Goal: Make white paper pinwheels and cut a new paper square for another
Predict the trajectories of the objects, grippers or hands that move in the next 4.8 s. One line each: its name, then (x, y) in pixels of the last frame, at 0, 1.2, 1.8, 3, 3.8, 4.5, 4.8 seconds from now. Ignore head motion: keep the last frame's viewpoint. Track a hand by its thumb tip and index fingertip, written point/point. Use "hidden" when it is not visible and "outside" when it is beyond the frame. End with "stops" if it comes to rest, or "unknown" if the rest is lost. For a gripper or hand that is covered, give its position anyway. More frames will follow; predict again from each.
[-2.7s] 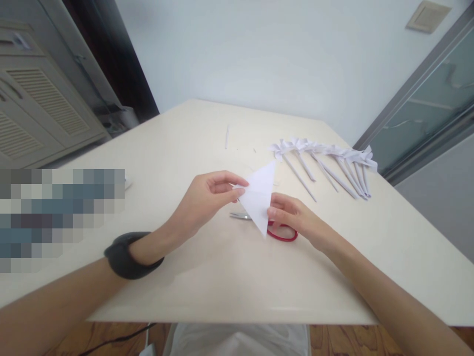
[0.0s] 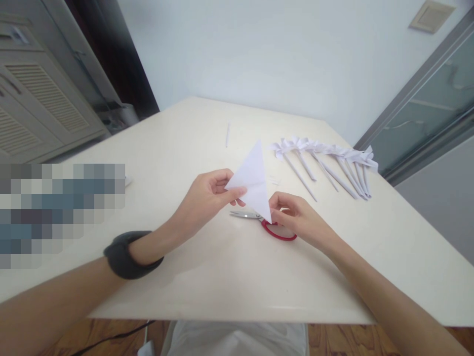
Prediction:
folded white paper triangle: (253, 184) (272, 193) (280, 188) (279, 196) (279, 202) (295, 189) (285, 196)
left hand: (248, 188)/(250, 191) (256, 226)/(265, 222) (252, 211)/(249, 212) (256, 209)/(251, 212) (254, 214)/(249, 217) (239, 196)/(236, 200) (254, 209)/(248, 210)
right hand: (273, 213)/(274, 218) (273, 204)/(281, 224) (293, 186)/(292, 187) (274, 209)/(283, 214) (275, 215)/(276, 217) (288, 204)/(294, 208) (282, 209)/(282, 210)

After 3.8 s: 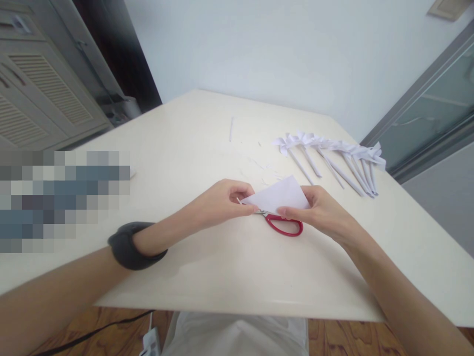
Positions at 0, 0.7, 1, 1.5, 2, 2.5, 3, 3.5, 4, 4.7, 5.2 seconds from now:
folded white paper triangle: (285, 197) (302, 185) (291, 191) (294, 188) (282, 193) (282, 194) (288, 189) (295, 185) (282, 206) (254, 245) (256, 249)
left hand: (259, 209)/(253, 212) (244, 190)/(241, 194) (260, 204)/(253, 204) (265, 206)/(259, 201) (268, 208)/(270, 202) (265, 209)/(269, 206) (249, 188)/(241, 193) (248, 188)/(250, 187) (260, 189)/(257, 193) (267, 208)/(263, 211) (268, 212)/(264, 222)
right hand: (281, 211)/(281, 213) (294, 199)/(300, 204) (289, 204)/(288, 206) (285, 204)/(282, 202) (272, 203)/(271, 205) (272, 209)/(277, 214) (280, 203)/(282, 208) (286, 196)/(285, 198) (283, 200)/(282, 206) (270, 216)/(278, 227) (271, 211)/(273, 227)

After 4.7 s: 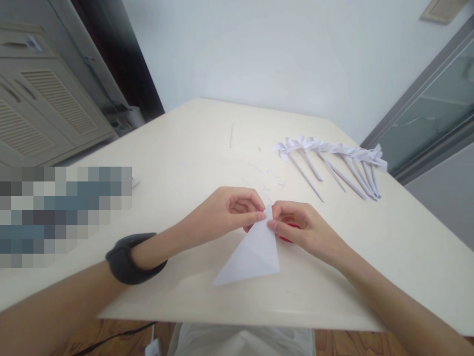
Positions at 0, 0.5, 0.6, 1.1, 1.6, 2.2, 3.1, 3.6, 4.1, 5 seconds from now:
folded white paper triangle: (255, 253) (257, 257) (259, 259) (253, 252) (245, 234) (248, 240) (249, 241) (249, 240) (247, 244) (251, 249)
red-handled scissors: (284, 235) (284, 235) (284, 235) (279, 222) (271, 208) (276, 217) stops
left hand: (268, 215)/(264, 218) (268, 219)/(265, 229) (268, 219)/(263, 230) (264, 211)/(256, 222) (252, 187)/(244, 202) (254, 192)/(243, 204) (254, 193)/(243, 205) (253, 192)/(243, 204) (252, 194)/(241, 206) (256, 199)/(243, 210)
right hand: (270, 223)/(279, 234) (271, 218)/(274, 234) (273, 215)/(275, 233) (290, 226)/(289, 223) (277, 232)/(275, 218) (278, 223)/(273, 241) (263, 229)/(283, 239) (259, 227)/(276, 238) (263, 227)/(275, 243) (260, 230)/(281, 240)

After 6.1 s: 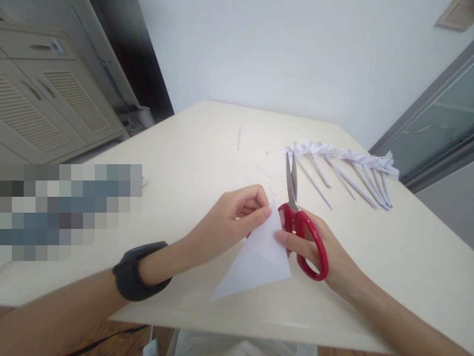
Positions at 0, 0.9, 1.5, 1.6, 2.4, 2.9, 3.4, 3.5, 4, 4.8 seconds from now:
folded white paper triangle: (261, 258) (261, 246) (255, 237) (256, 237) (256, 237) stops
red-handled scissors: (296, 215) (298, 216) (291, 232) stops
left hand: (272, 208)/(263, 219) (275, 214)/(278, 222) (268, 203)/(269, 208) (268, 202)/(269, 207) (269, 202)/(269, 210) (269, 200)/(270, 209) stops
right hand: (276, 233)/(287, 235) (278, 232)/(290, 237) (285, 237)/(293, 258) (287, 234)/(295, 258) (281, 237)/(298, 257) (281, 236)/(299, 258) (277, 237)/(296, 263) (276, 236)/(296, 263) (283, 231)/(298, 261) (279, 236)/(299, 260)

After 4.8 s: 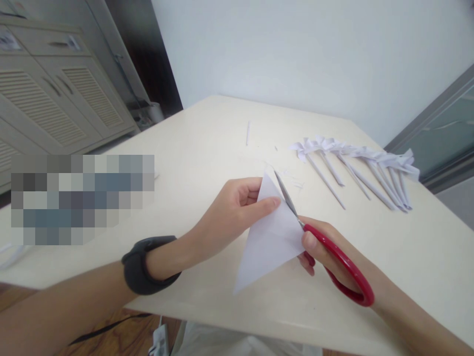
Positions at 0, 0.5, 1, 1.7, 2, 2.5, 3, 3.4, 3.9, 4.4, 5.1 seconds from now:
left hand: (285, 196)/(288, 206) (285, 195)/(289, 204) (284, 197)/(288, 205) (284, 198)/(294, 201) (283, 195)/(292, 204) (282, 194)/(295, 199) (282, 193)/(291, 206) stops
right hand: (294, 235)/(314, 260) (294, 237)/(314, 264) (295, 236)/(317, 270) (292, 241)/(315, 267) (292, 240)/(311, 264) (292, 237)/(320, 272) (296, 235)/(316, 267) (294, 235)/(318, 267) (292, 236)/(311, 262) (291, 236)/(315, 270) (291, 235)/(311, 269)

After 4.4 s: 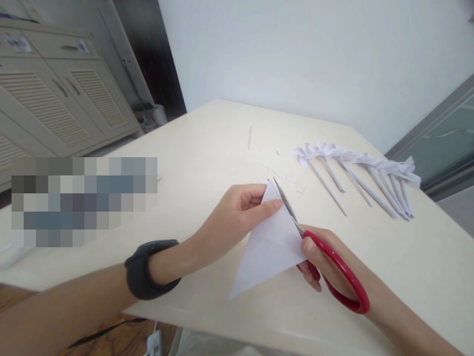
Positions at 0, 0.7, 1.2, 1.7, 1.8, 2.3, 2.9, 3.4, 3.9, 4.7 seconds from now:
folded white paper triangle: (269, 245) (269, 244) (269, 245) (276, 251) (278, 250) (281, 233) (280, 219) (288, 218) (293, 216) (281, 189)
red-handled scissors: (303, 234) (302, 234) (301, 234) (296, 216) (297, 217) (299, 218) (309, 237) stops
left hand: (286, 202)/(293, 212) (285, 199)/(291, 212) (285, 201)/(290, 215) (290, 209)/(299, 219) (290, 212)/(301, 216) (289, 223)/(297, 199) (291, 218)/(293, 193) (291, 234)/(299, 212) (298, 264)/(302, 271) (299, 239)/(297, 246)
right hand: (293, 243)/(317, 277) (294, 241)/(313, 277) (292, 241)/(309, 274) (299, 227)/(304, 233) (301, 227)/(301, 229) (302, 232)/(293, 218) (314, 210)/(304, 226) (315, 211)/(317, 230) (321, 206)/(322, 226) (301, 232)/(297, 224)

